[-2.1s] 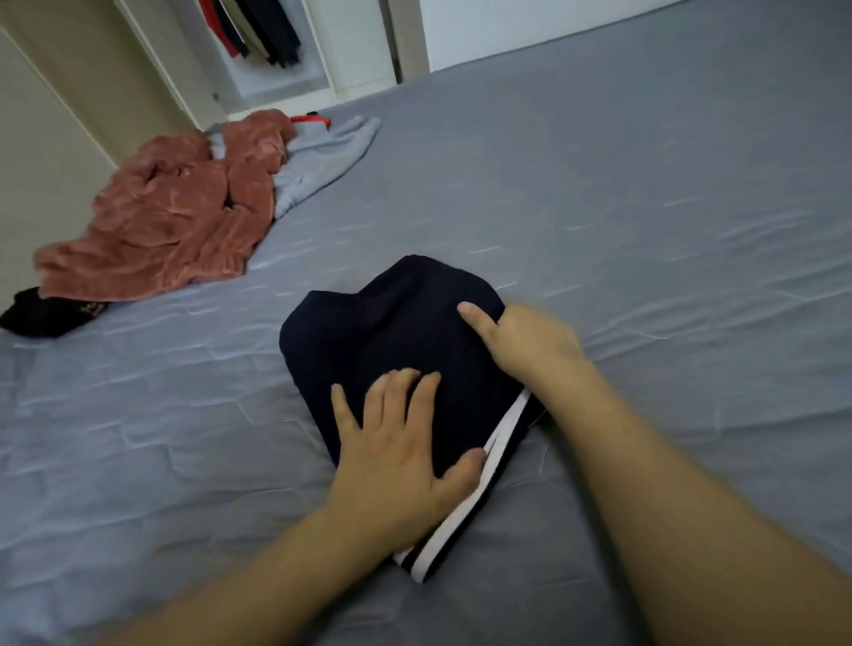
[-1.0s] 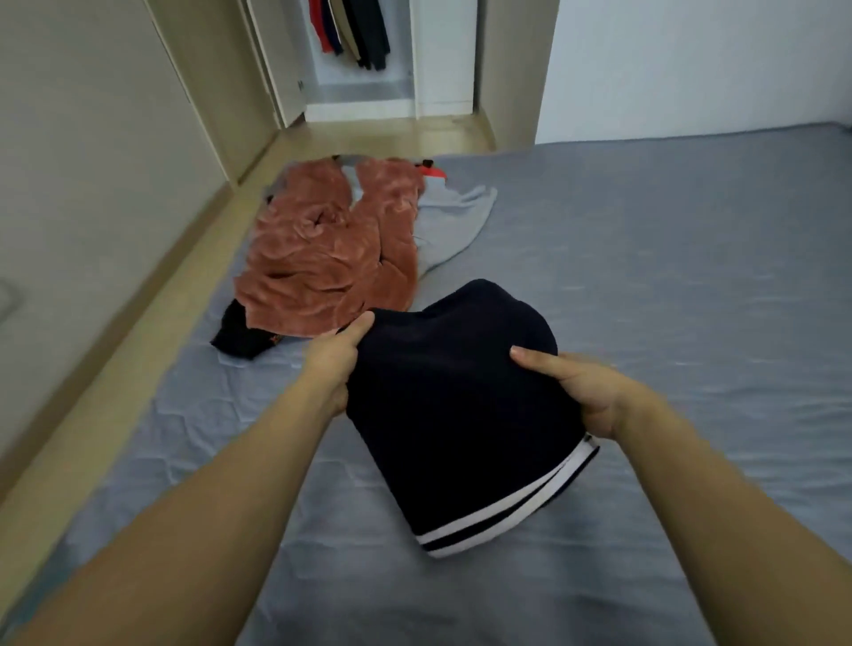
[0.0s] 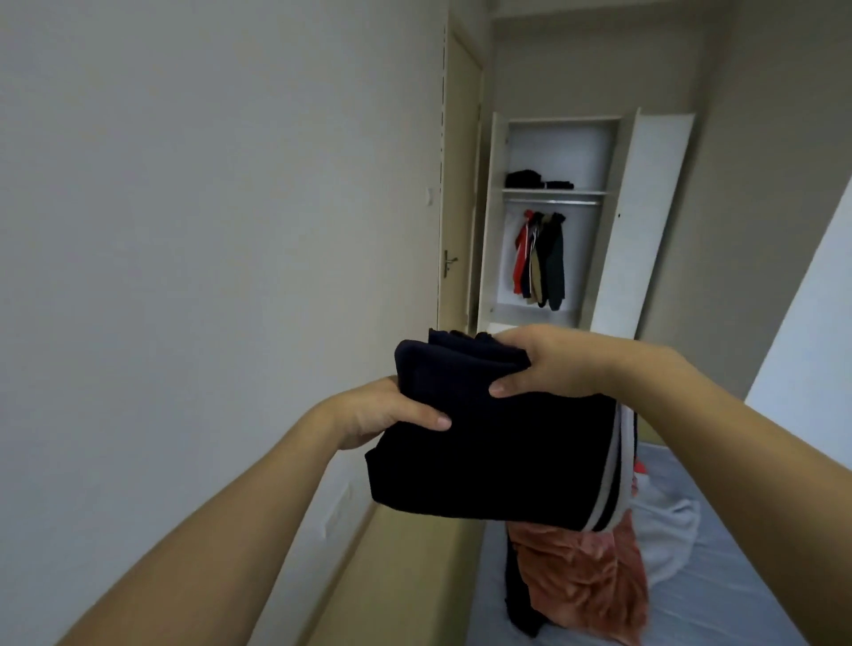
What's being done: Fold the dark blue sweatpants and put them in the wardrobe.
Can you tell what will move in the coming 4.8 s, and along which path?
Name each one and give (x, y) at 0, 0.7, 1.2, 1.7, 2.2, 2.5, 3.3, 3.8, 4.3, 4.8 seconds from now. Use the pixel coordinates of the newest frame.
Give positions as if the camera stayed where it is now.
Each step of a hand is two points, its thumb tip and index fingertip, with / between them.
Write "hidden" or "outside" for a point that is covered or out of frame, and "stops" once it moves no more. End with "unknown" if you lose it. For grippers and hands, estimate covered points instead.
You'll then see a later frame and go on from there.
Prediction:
dark blue sweatpants with white stripes: (499, 437) (419, 291) (457, 228) (501, 213) (526, 200) (533, 199) (543, 178) (524, 189) (524, 189) (526, 182)
left hand: (448, 429)/(461, 398) (410, 265)/(413, 260) (450, 204)/(453, 208) (498, 194)/(498, 200) (521, 184)/(519, 188) (530, 184)/(527, 188) (537, 167)/(534, 169) (512, 183)/(508, 187) (512, 181)/(511, 179) (513, 178)/(510, 178)
right hand: (485, 387)/(474, 365) (454, 286)/(455, 279) (486, 213)/(484, 219) (524, 188)/(522, 194) (544, 180)/(544, 186) (549, 180)/(549, 187) (554, 164)/(558, 166) (535, 185)/(533, 188) (535, 185)/(534, 189) (535, 176)/(537, 177)

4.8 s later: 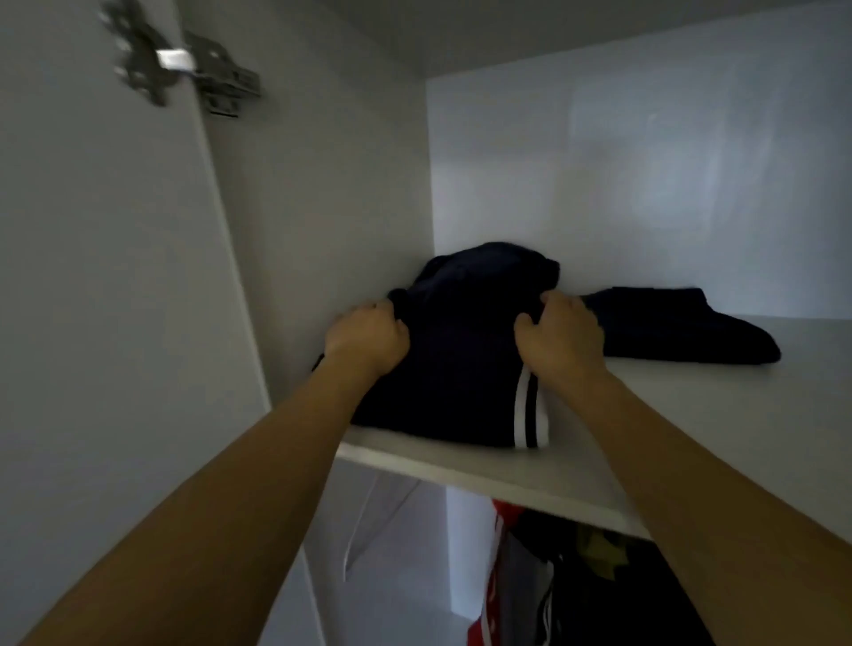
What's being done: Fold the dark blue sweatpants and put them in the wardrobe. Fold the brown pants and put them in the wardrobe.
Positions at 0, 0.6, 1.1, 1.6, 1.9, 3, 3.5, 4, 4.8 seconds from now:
dark blue sweatpants with white stripes: (453, 373) (162, 607) hidden hidden hidden hidden hidden hidden hidden

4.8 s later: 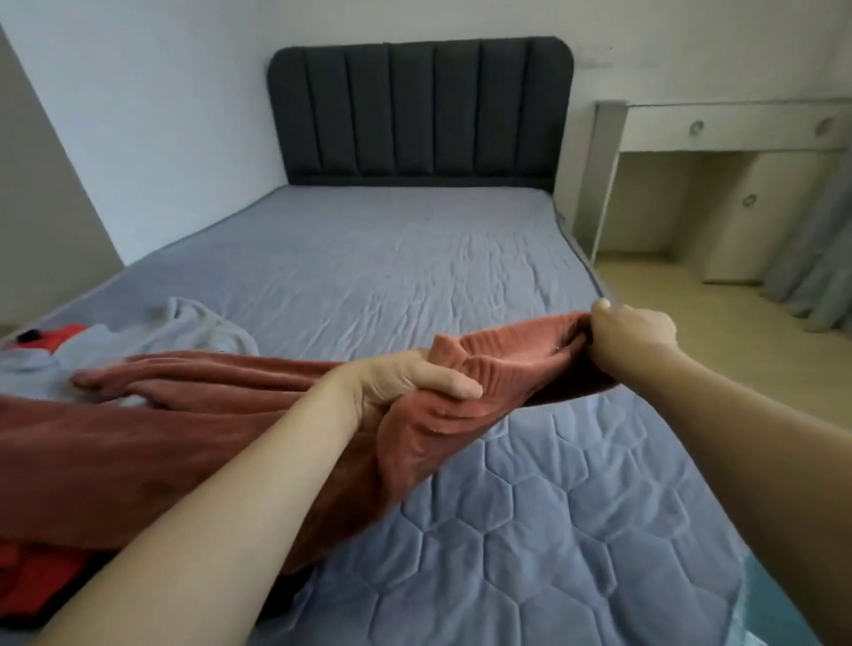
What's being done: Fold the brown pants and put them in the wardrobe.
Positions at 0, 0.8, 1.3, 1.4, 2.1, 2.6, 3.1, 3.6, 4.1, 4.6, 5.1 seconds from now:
reddish-brown fleece pants: (333, 440) (267, 468) (271, 290) (262, 201) outside (403, 154) (422, 277) (446, 260) (427, 149) outside outside
left hand: (479, 398)/(495, 391) (313, 404)/(302, 397) (207, 85)/(189, 55) outside unknown
right hand: (598, 323)/(603, 314) (427, 430)/(456, 385) (422, 20)/(417, 36) outside unknown

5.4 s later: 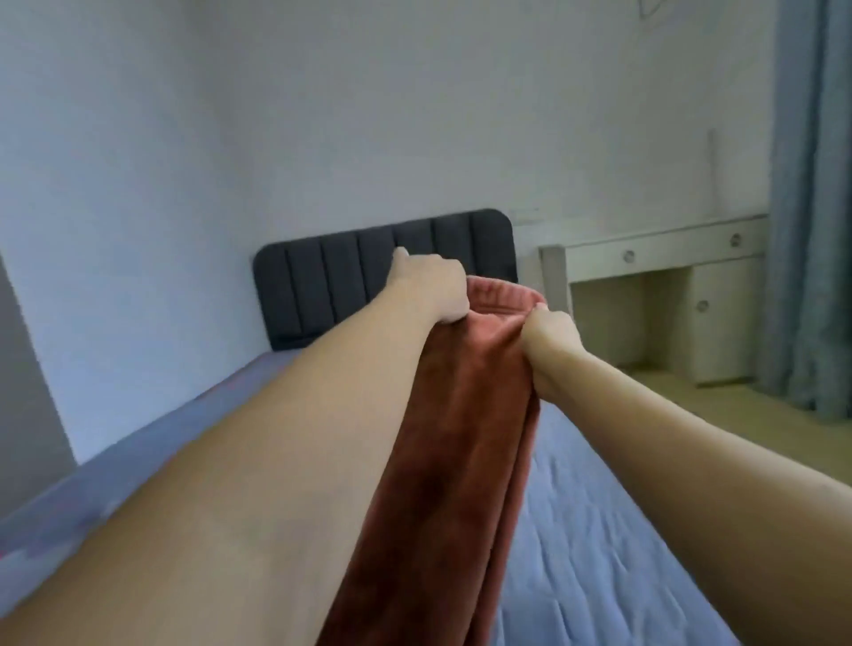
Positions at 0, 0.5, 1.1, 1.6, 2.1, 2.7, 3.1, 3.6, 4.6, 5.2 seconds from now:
reddish-brown fleece pants: (446, 486) (541, 618) (526, 578) (492, 637) outside (453, 574) (485, 584) (458, 614) outside outside
left hand: (449, 296)/(449, 299) (553, 469)/(551, 451) (553, 443)/(528, 443) (453, 599)/(414, 572) (386, 536)/(383, 554) (413, 446)/(387, 446) (422, 513)/(406, 524) (420, 521)/(401, 527) outside outside
right hand: (545, 306)/(533, 324) (621, 499)/(620, 510) (614, 497)/(642, 468) (498, 540)/(504, 507) (533, 545)/(550, 514) (607, 432)/(591, 428) (589, 461)/(590, 426) (479, 554)/(479, 526) outside outside

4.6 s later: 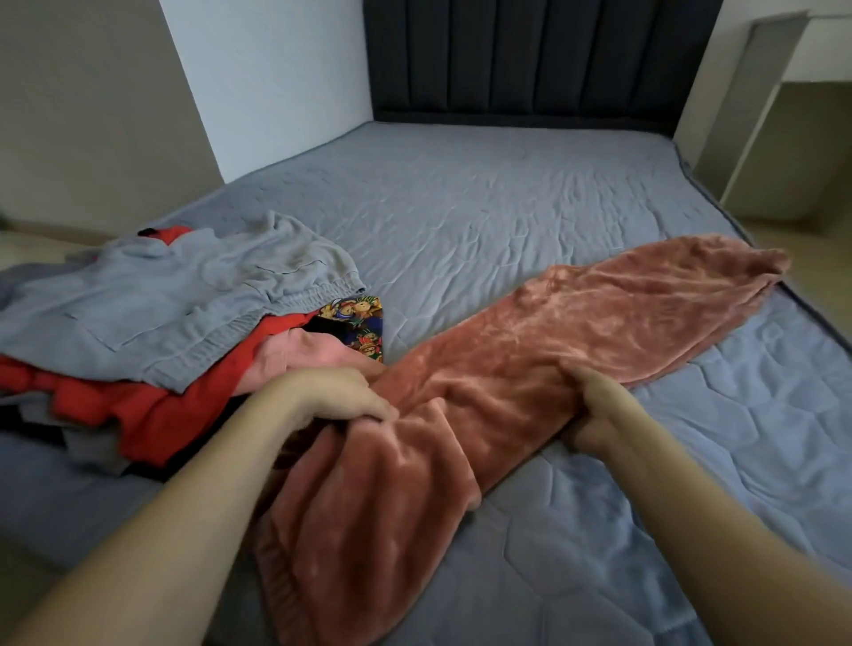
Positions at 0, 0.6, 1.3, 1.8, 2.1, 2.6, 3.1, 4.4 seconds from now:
reddish-brown fleece pants: (499, 373) (492, 372) (492, 382) (493, 389) (471, 380) (439, 407) (501, 353) (625, 341)
left hand: (406, 421)/(387, 427) (315, 450)/(332, 447) (242, 529)/(241, 532) (274, 495)/(293, 474) (181, 428)/(198, 424) (159, 466)/(167, 467) (308, 256)/(341, 267) (651, 270)/(620, 278)
right hand: (551, 364)/(545, 375) (539, 366)/(522, 364) (434, 414)/(410, 428) (391, 499)/(382, 538) (390, 522)/(399, 432) (322, 554)/(300, 474) (396, 351)/(393, 300) (757, 291)/(760, 290)

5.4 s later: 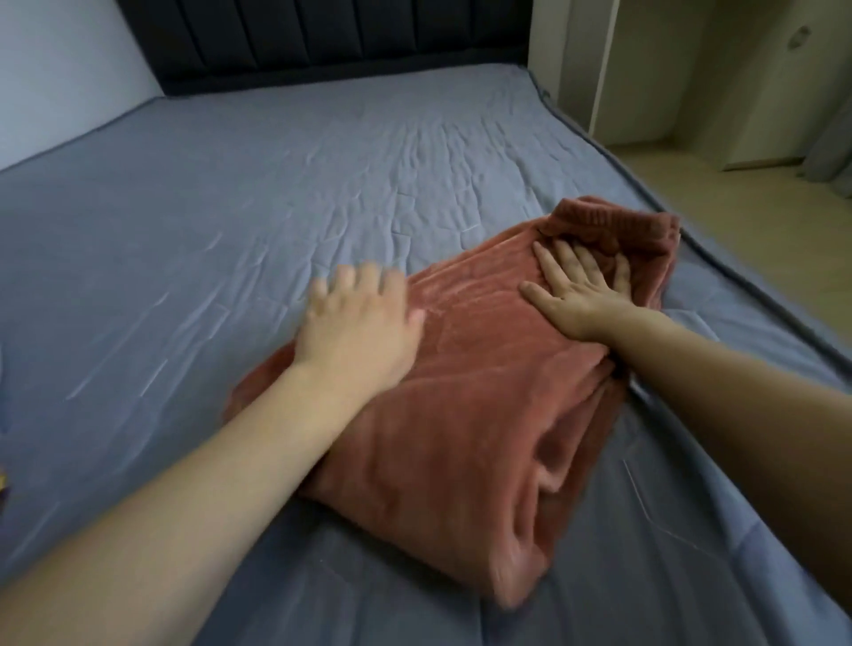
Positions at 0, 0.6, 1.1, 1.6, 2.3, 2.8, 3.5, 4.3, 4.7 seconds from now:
reddish-brown fleece pants: (473, 386) (464, 377) (484, 336) hidden (318, 564) (358, 527) (367, 536) (299, 581) hidden
left hand: (436, 308)/(394, 286) (383, 511)/(414, 414) (323, 413)/(333, 396) unknown
right hand: (519, 282)/(535, 242) (520, 276)/(539, 235) (441, 564)/(434, 404) unknown

